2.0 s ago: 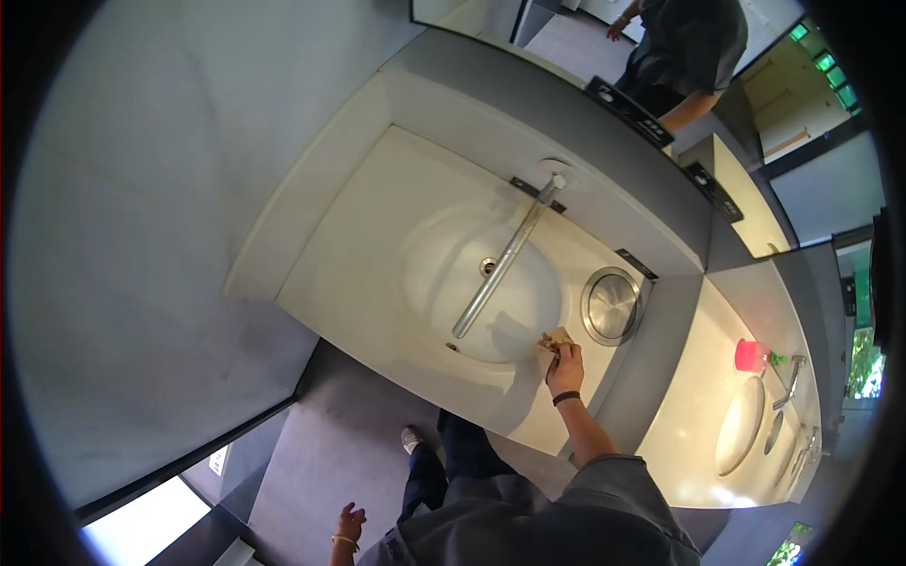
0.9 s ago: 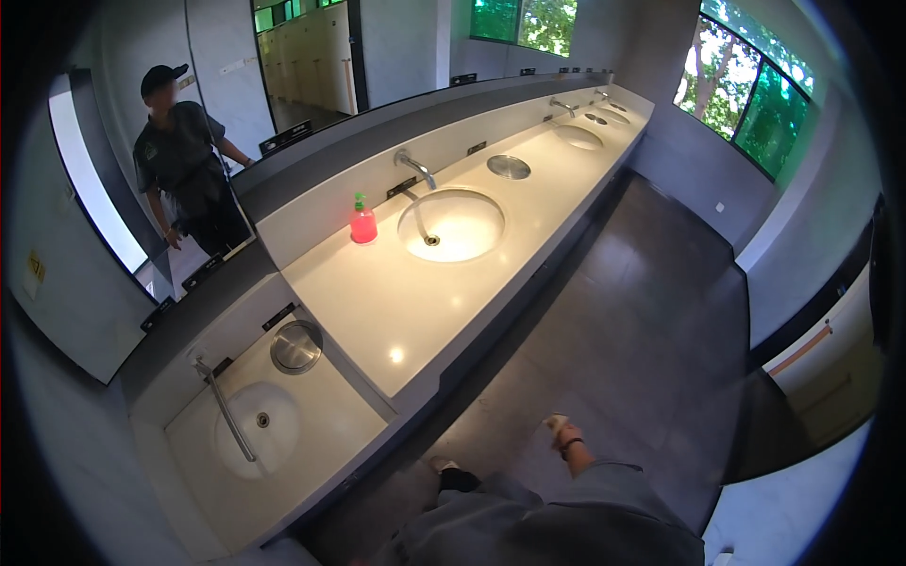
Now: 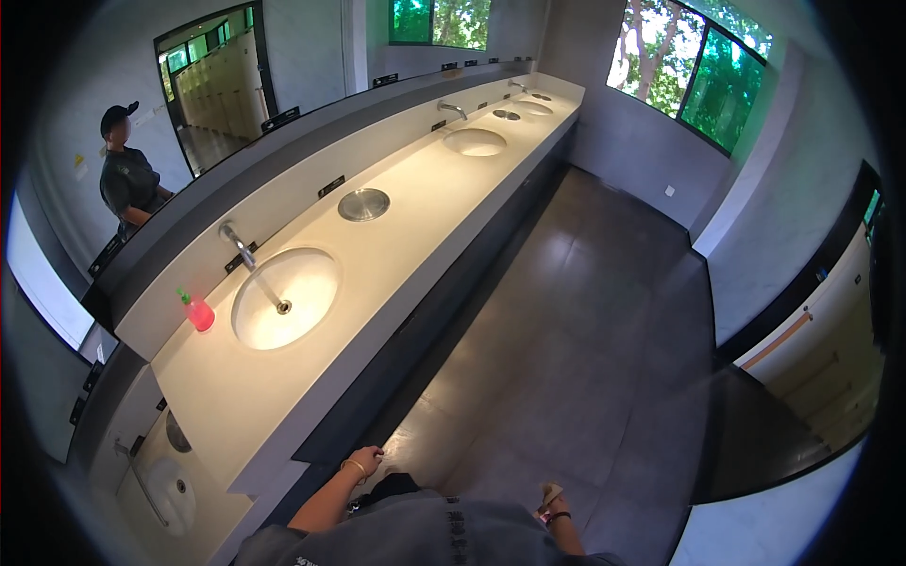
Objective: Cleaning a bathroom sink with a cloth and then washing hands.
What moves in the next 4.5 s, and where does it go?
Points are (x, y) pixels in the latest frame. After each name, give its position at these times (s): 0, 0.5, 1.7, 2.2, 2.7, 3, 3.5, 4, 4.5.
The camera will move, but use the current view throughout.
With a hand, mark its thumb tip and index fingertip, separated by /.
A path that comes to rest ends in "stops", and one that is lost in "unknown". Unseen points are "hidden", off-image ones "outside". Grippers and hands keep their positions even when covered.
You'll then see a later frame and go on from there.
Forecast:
crumpled tan cloth: (549, 497) hidden (487, 186) (456, 172) (430, 160) (420, 191) (418, 197) (434, 133) (438, 172)
left hand: (379, 460)/(379, 453) (395, 374)/(390, 371) (417, 245)/(425, 268) (421, 259)/(431, 282) (424, 263)/(437, 278) (422, 257)/(437, 275) (423, 266)/(437, 280) (424, 268)/(438, 284) (424, 269)/(440, 288)
right hand: (554, 486)/(550, 487) (587, 423)/(586, 422) (496, 187)/(490, 182) (463, 173)/(456, 170) (436, 166)/(428, 162) (424, 189)/(416, 188) (424, 195)/(416, 195) (440, 136)/(437, 135) (443, 177)/(435, 175)

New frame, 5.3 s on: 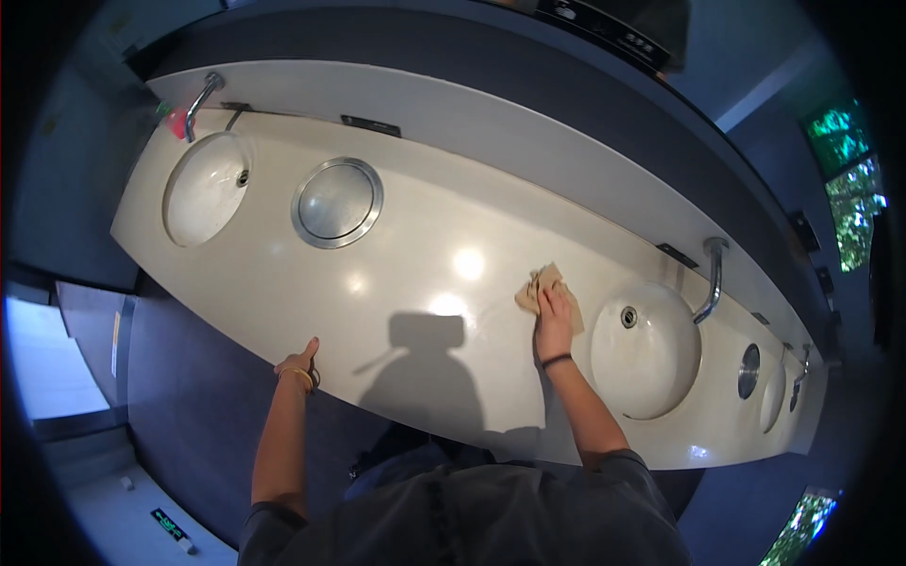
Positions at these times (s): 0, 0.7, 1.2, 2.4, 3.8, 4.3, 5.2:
crumpled tan cloth: (545, 291) (573, 285) (525, 381) (543, 358) (488, 290) (604, 418) outside
left hand: (320, 342)/(292, 365) (301, 328)/(309, 349) (303, 325)/(309, 344) (303, 327)/(311, 344) (289, 317)/(303, 334) (376, 291)/(363, 293) (646, 444)/(657, 416)
right hand: (546, 314)/(542, 294) (559, 310)/(567, 290) (516, 393)/(514, 374) (542, 375)/(546, 369) (494, 310)/(494, 300) (613, 419)/(613, 413) outside

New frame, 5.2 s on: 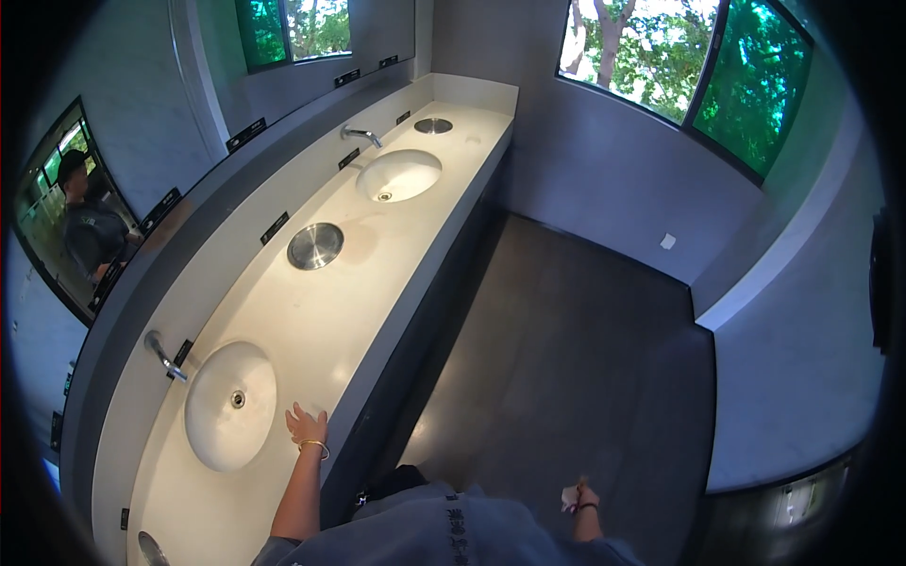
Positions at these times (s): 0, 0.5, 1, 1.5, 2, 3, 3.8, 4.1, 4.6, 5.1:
crumpled tan cloth: (571, 498) (592, 407) (614, 343) (561, 198) (507, 148) (423, 170) (428, 157) (473, 123) (450, 130) (448, 149)
left hand: (326, 414)/(295, 402) (403, 310)/(396, 315) (439, 243)/(426, 249) (430, 241)/(423, 253) (423, 235)/(411, 249) (426, 252)/(443, 269) (425, 264)/(442, 284) stops
right hand: (580, 480)/(573, 490) (596, 398)/(593, 403) (615, 334)/(615, 340) (559, 192)/(557, 192) (510, 139)/(510, 139) (424, 168)/(418, 168) (436, 157)/(431, 156) (470, 128)/(468, 125) (455, 128)/(454, 128) (454, 146)/(450, 145)

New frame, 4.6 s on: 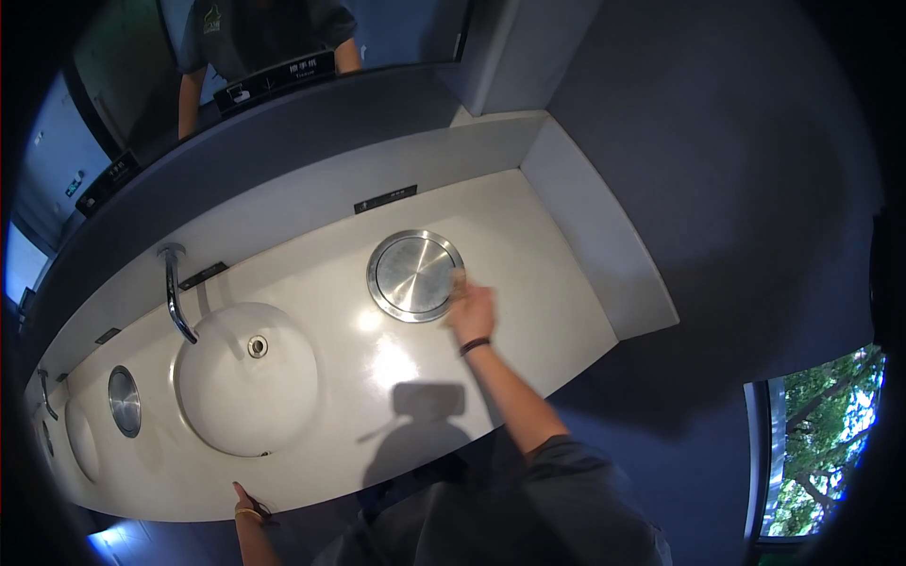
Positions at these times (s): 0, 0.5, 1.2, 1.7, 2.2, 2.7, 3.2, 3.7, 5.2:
crumpled tan cloth: (456, 294) (390, 356) (388, 245) (478, 183) (295, 301) (290, 369) (296, 423) (346, 419) (158, 470)
left hand: (235, 476)/(257, 481) (232, 477)/(257, 488) (233, 487)/(262, 498) (237, 491)/(259, 504) (242, 492)/(263, 518) (251, 481)/(272, 499) (242, 519)/(244, 514) (245, 550)/(247, 551) (181, 484)/(206, 492)
right hand: (468, 299)/(469, 293) (413, 353)/(408, 345) (417, 246)/(407, 240) (479, 191)/(486, 184) (310, 296)/(305, 295) (316, 369)/(299, 366) (310, 437)/(300, 426) (344, 438)/(342, 422) (160, 468)/(155, 466)

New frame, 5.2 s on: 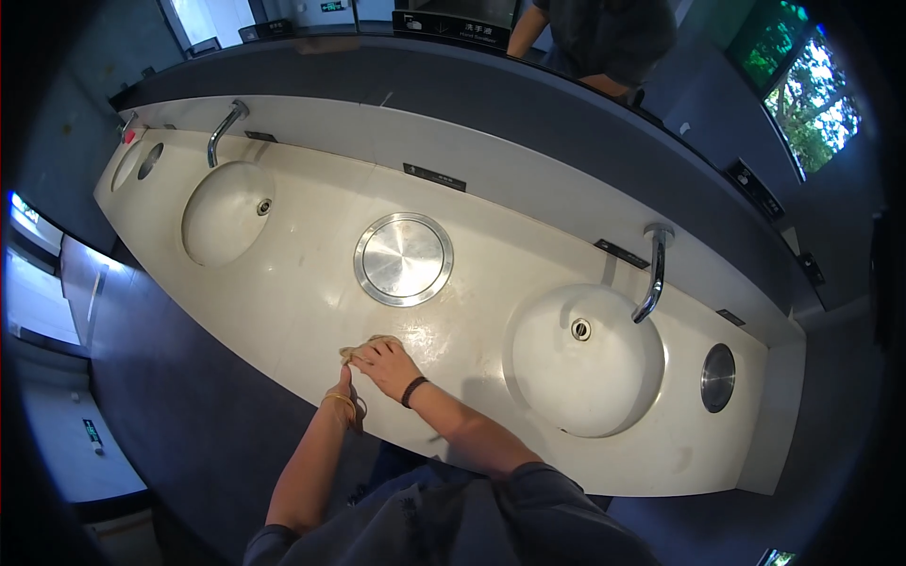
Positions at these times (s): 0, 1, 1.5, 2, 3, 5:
crumpled tan cloth: (361, 350) (653, 311) (477, 350) (468, 369) stops
left hand: (344, 364)/(355, 385) (336, 370)/(340, 403) (333, 356)/(335, 385) (327, 350)/(328, 378) unknown
right hand: (377, 355)/(368, 346) (636, 313)/(642, 311) (488, 372)/(476, 364) (597, 310)/(585, 310) (634, 292)/(633, 301) (606, 301)/(594, 305)

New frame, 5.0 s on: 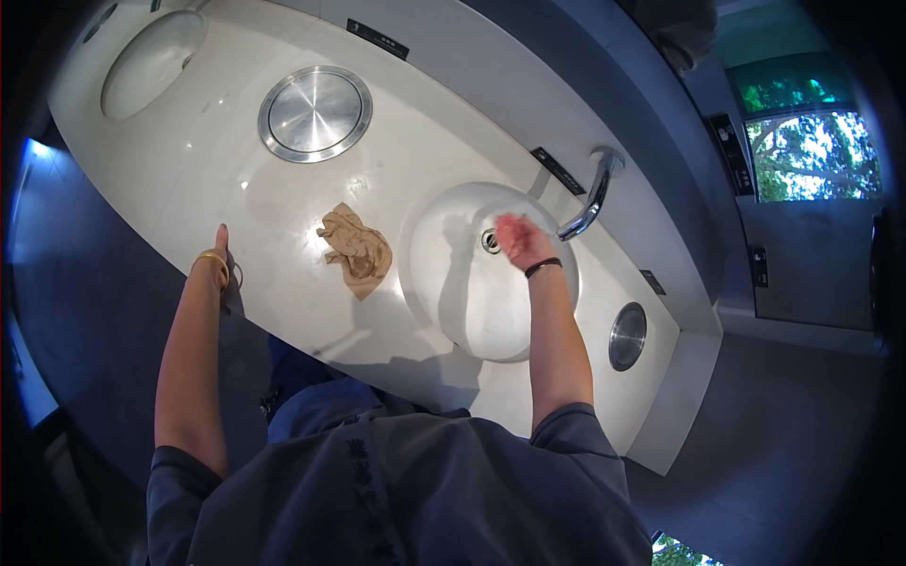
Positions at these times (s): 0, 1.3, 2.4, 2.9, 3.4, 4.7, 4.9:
right hand: (524, 214)/(510, 215) (556, 227)/(541, 219) (558, 210)/(550, 216) (543, 282)/(544, 301) (544, 251)/(535, 257) (554, 217)/(555, 226) (561, 235)/(564, 248)

